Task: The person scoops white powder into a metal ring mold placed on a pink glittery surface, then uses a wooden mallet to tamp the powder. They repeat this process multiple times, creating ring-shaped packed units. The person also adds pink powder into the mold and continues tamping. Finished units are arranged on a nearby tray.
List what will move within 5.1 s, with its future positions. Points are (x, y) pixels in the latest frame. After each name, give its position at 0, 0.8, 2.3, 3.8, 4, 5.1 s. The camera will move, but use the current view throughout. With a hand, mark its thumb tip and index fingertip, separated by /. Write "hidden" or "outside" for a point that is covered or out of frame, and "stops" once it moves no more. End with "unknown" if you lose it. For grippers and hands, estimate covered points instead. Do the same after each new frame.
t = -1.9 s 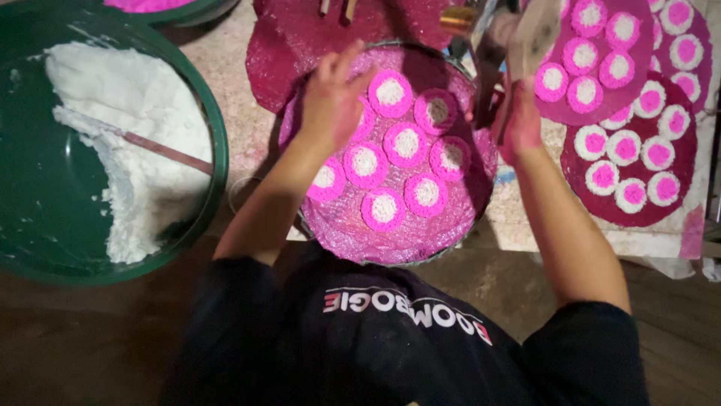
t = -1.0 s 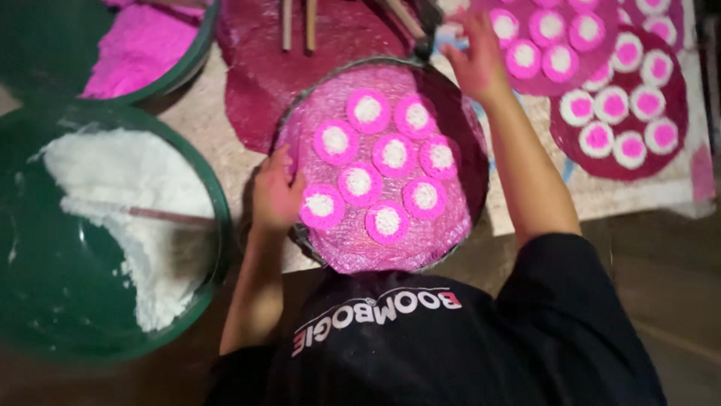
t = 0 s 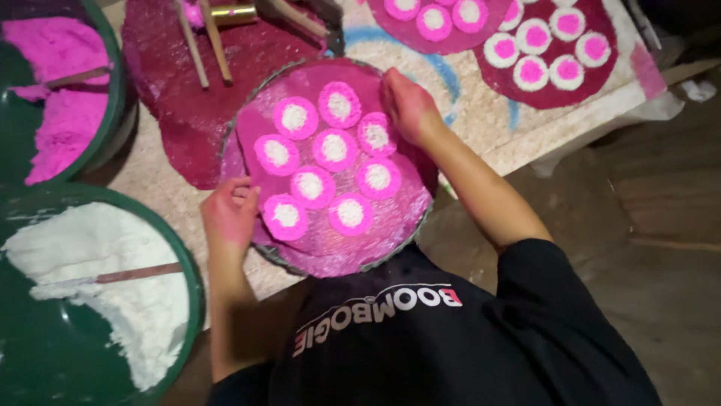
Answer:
wooden dough press with brass nozzle: (295, 18) (295, 18) (295, 18) (448, 8) (416, 102) (383, 169)
pink sheet with nine pink-and-white cakes: (327, 164) (350, 170) (510, 47) (546, 84) stops
thin white ring mold: (259, 268) (259, 268) (259, 268) (385, 204) (404, 240) (404, 240)
left hand: (255, 189)/(248, 180) (277, 213)/(273, 211) (396, 70)/(385, 53) (394, 222)/(388, 214) (358, 223)/(332, 197) (301, 238)/(321, 226)
right hand: (384, 93)/(387, 90) (394, 91)/(391, 70) outside (508, 41)/(463, 72) (484, 101)/(453, 143) (423, 168)/(456, 159)

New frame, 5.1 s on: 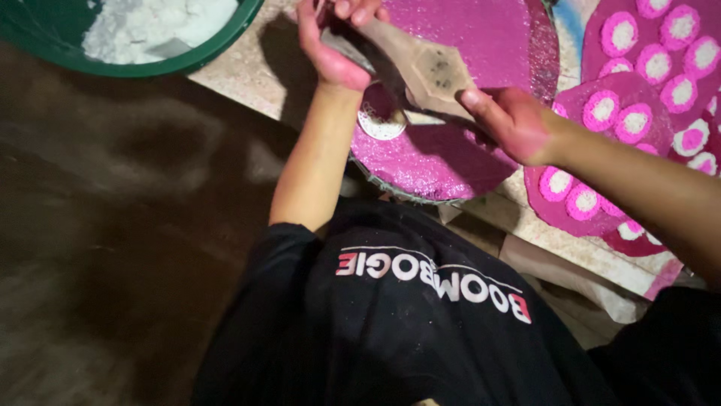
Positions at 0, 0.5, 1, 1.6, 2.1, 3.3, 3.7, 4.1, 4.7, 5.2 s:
wooden dough press with brass nozzle: (415, 77) (404, 77) (571, 64) (611, 94) (491, 71) (427, 30) (509, 36) (637, 101) (603, 121) (487, 317)
thin white ring mold: (382, 115) (382, 115) (397, 102) (417, 44) (425, 64) (425, 64) (425, 64) (427, 55) outside outside
left hand: outside/(334, 7) outside/(321, 9) (395, 126)/(393, 37) (418, 70)/outside outside outside outside (430, 90)/outside (537, 148)/(588, 106) (459, 301)/(474, 270)
right hand: (468, 93)/(479, 134) (447, 100)/(464, 141) (627, 106)/(548, 122) (649, 148)/(568, 154) (552, 95)/(498, 123) (469, 49)/(467, 69) (563, 58)/(547, 99) (638, 165)/(572, 148) (577, 213)/(582, 182) (572, 335)/(574, 274)

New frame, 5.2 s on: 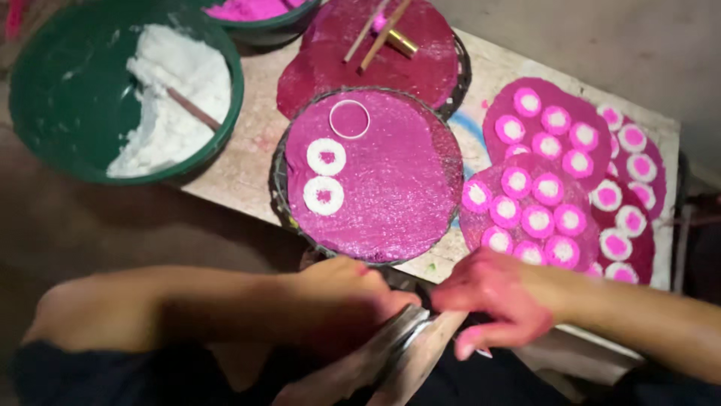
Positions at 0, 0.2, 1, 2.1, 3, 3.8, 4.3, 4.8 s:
wooden dough press with brass nozzle: (403, 355) (369, 343) (49, 131) (78, 136) (89, 126) (124, 121) (93, 127) (61, 115)
wooden-handled spatula: (180, 99) (180, 99) (170, 84) (166, 122) (210, 110) (172, 109) (154, 125) (140, 103)
left hand: (384, 348)/(393, 323) (342, 330)/(347, 312) (103, 158)/(86, 144) (114, 146)/(88, 130) (121, 126)/(97, 90) (127, 130)/(143, 115) (130, 144)/(98, 99) (80, 115)/(64, 81)
right hand: (461, 355)/(465, 312) (437, 340)/(447, 320) (185, 103)/(184, 82) (176, 138)/(177, 142) (221, 105)/(212, 106) (212, 95)/(200, 84) (201, 114)/(190, 98) (180, 95)/(160, 85)

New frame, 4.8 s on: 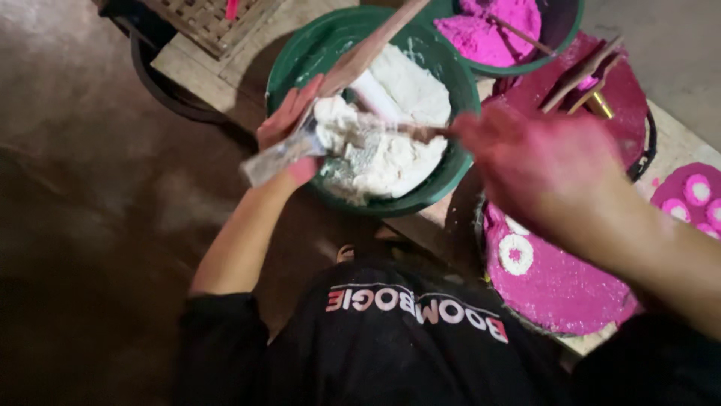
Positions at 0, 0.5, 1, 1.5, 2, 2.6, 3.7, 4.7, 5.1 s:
wooden dough press with brass nozzle: (321, 118) (342, 125) (308, 86) (303, 58) (441, 141) (512, 281) (716, 322) (594, 307) (597, 273)
wooden-handled spatula: (400, 130) (381, 143) (370, 141) (369, 123) (379, 144) (390, 167) stops
round woven tray with pink liner: (566, 246) (566, 246) (566, 246) (566, 246) (566, 246) (566, 246) (578, 246) (637, 270) (637, 270)
left hand: (336, 122)/(337, 87) (352, 123)/(338, 74) (338, 86)/(322, 47) (321, 60)/(288, 28) (397, 186)/(431, 165) (493, 287)/(518, 264) (490, 249)/(481, 210) (585, 214)/(639, 217) (562, 185)/(579, 194)
right hand: (482, 155)/(460, 136) (416, 160)/(403, 135) (390, 157)/(384, 130) (388, 144)/(383, 123) (517, 115)/(520, 56) (541, 312)/(579, 298) (638, 372)/(650, 323) (628, 355)/(549, 343) (643, 308)/(586, 315)

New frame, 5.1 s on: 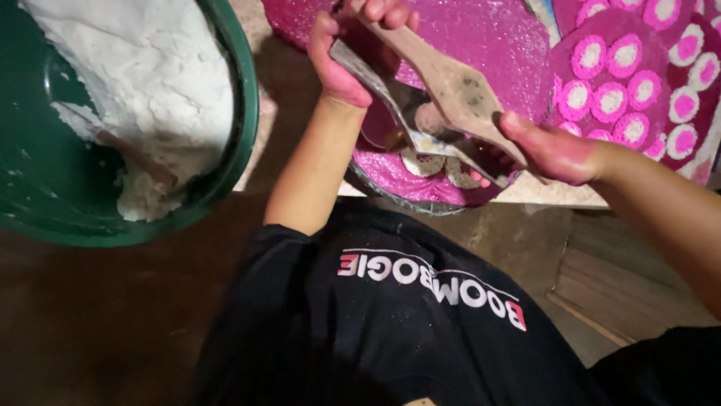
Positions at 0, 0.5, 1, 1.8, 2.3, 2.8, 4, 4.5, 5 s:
wooden dough press with brass nozzle: (439, 107) (413, 105) (415, 78) (568, 120) (593, 143) (583, 126) (415, 72) (411, 51) (448, 35)
thin white ring mold: (381, 124) (381, 124) (381, 124) (389, 111) (399, 46) (399, 70) (405, 91) stops
round woven tray with pink liner: (445, 99) (445, 99) (445, 99) (445, 99) (453, 91) (456, 76) (436, 77) stops
left hand: (330, 19)/(355, 18) (302, 16)/(331, 19) outside (384, 149)/(397, 69) (378, 51)/outside (373, 99)/(383, 89) outside unknown
right hand: (505, 119)/(468, 149) (461, 124)/(458, 160) (455, 105)/(444, 123) (618, 184)/(530, 167) (627, 216)/(544, 189) (617, 195)/(530, 168) (458, 88)/(455, 124) (448, 76)/(450, 86) (493, 56)/(496, 75)

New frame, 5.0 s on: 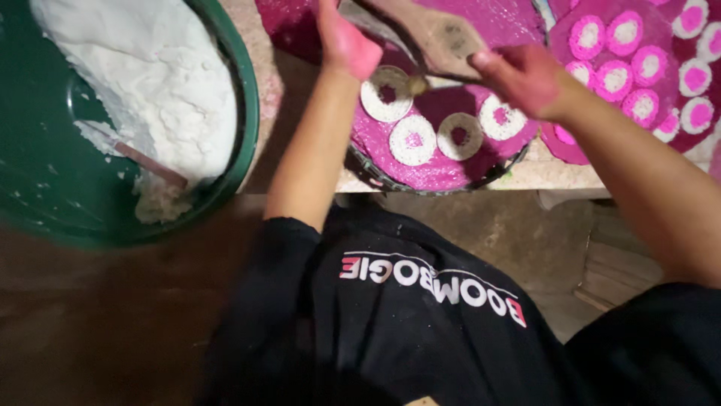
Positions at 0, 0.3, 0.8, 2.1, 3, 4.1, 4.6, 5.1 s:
wooden dough press with brass nozzle: (434, 43) (530, 32) (626, 151) (142, 280) outside outside outside outside
thin white ring mold: (386, 94) (386, 94) (393, 40) (353, 16) stops
wooden-handled spatula: (133, 155) (133, 155) (133, 155) (133, 155) (22, 82) outside (14, 118) (4, 130)
left hand: outside (385, 107)/(378, 28) (389, 76)/outside (165, 338)/(182, 293) outside outside outside outside
right hand: (477, 59)/(485, 76) (576, 63)/(533, 95) (641, 215)/(581, 190) (304, 254)/(304, 234) (22, 86)/(32, 78) outside outside outside

